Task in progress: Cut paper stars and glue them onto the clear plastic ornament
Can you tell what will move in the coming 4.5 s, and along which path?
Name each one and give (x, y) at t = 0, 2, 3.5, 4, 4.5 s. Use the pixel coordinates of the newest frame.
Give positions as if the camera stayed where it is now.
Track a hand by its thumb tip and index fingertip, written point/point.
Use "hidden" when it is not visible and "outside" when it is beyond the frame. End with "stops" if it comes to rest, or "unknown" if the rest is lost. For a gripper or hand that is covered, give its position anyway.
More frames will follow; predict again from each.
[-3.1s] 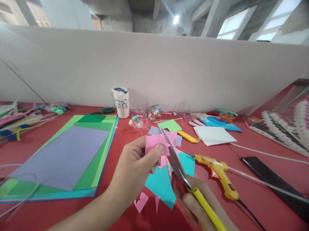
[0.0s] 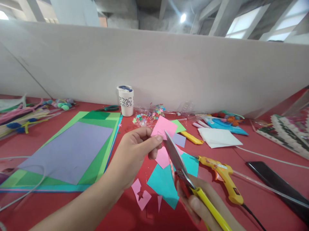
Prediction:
small pink paper piece: (164, 130) (163, 131) (167, 134) stops
left hand: (161, 135)/(159, 147) (158, 137)/(155, 148) (163, 139)/(157, 149) (168, 145)/(168, 153) (170, 145)/(171, 154)
right hand: (190, 196)/(178, 187) (183, 190)/(186, 205) (191, 194)/(185, 200) unknown

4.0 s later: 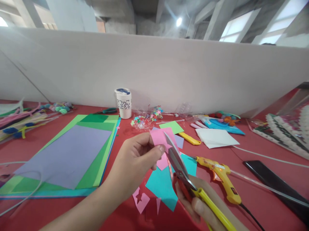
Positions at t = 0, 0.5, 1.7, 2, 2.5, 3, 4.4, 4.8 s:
yellow and red handled scissors: hidden hidden (184, 179) (184, 177) (182, 176) (173, 167) (176, 179) (176, 179)
small pink paper piece: (163, 138) (163, 139) (162, 137) (164, 134) (162, 133) (151, 122) (159, 135) (159, 134)
left hand: (164, 147)/(164, 155) (166, 147)/(167, 155) (166, 145)/(166, 155) (162, 138)/(160, 148) (157, 138)/(154, 148) (148, 129)/(147, 135) (150, 139)/(146, 145) (148, 138)/(146, 144)

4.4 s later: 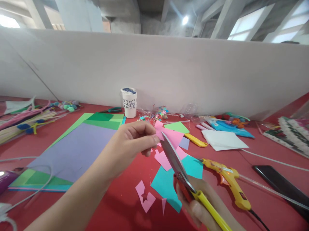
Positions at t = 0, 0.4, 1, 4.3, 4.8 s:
left hand: (159, 139)/(156, 145) (158, 138)/(156, 144) (157, 138)/(154, 143) (163, 137)/(160, 145) (163, 141)/(161, 147)

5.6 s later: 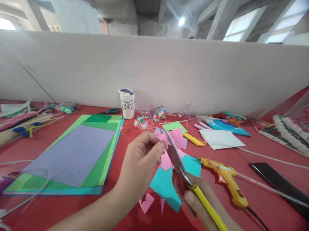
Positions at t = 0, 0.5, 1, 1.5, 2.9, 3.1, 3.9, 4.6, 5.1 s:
small pink paper piece: (174, 139) (174, 138) (174, 137) (174, 137) (163, 123) (162, 124) (160, 127) stops
left hand: (164, 143)/(160, 152) (164, 143)/(160, 151) (165, 143)/(160, 152) (165, 143)/(160, 152) (158, 134)/(154, 141) (157, 132)/(153, 140) (156, 140)/(153, 146) stops
right hand: (179, 190)/(184, 198) (184, 187)/(185, 201) (183, 187)/(185, 200) (182, 186)/(186, 201) (181, 192)/(182, 195) (180, 192)/(181, 193) (172, 195)/(183, 196) (179, 188)/(188, 202) (179, 187)/(186, 201)

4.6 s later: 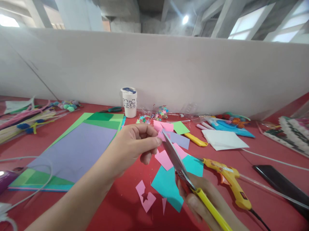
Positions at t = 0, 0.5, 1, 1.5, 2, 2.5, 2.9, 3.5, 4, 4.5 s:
yellow and red handled scissors: (185, 178) (186, 178) (186, 178) (186, 177) (200, 162) (223, 170) (215, 169) (210, 166) (213, 164) (203, 167)
small pink paper piece: (163, 127) (163, 127) (163, 126) (159, 198) stops
small pink paper star: hidden hidden hidden (161, 136) (167, 148) (185, 173) (180, 176) (177, 182) (177, 178) (174, 178)
left hand: (159, 140)/(156, 143) (159, 139)/(156, 143) (159, 139)/(156, 143) (160, 139)/(156, 143) (166, 144)/(160, 148) (182, 173)/(180, 179) (183, 180)/(176, 184) (176, 181)/(176, 188) (177, 178)/(171, 178) (172, 175)/(168, 177)

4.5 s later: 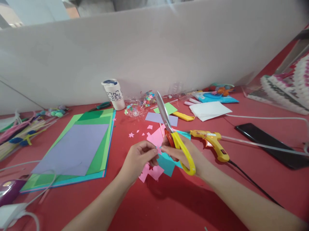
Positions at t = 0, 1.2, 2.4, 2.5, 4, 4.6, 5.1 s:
yellow and red handled scissors: (172, 133) (170, 134) (159, 118) stops
small pink paper star: (159, 151) (142, 144) hidden hidden hidden hidden hidden
clear plastic ornament with colorful stars: (133, 110) (133, 110) (140, 122) (143, 128) (146, 150) (146, 147) (146, 143)
left hand: (157, 149)/(154, 152) (140, 145)/(139, 147) (131, 122)/(128, 128) (134, 129)/(130, 134) (132, 144)/(129, 147) (130, 142)/(128, 146) (133, 145)/(131, 149)
right hand: (161, 147)/(167, 147) (177, 141)/(180, 142) (149, 121)/(148, 115) (154, 127)/(151, 121) (156, 140)/(155, 136) (158, 140)/(159, 138) (168, 130)/(164, 131)

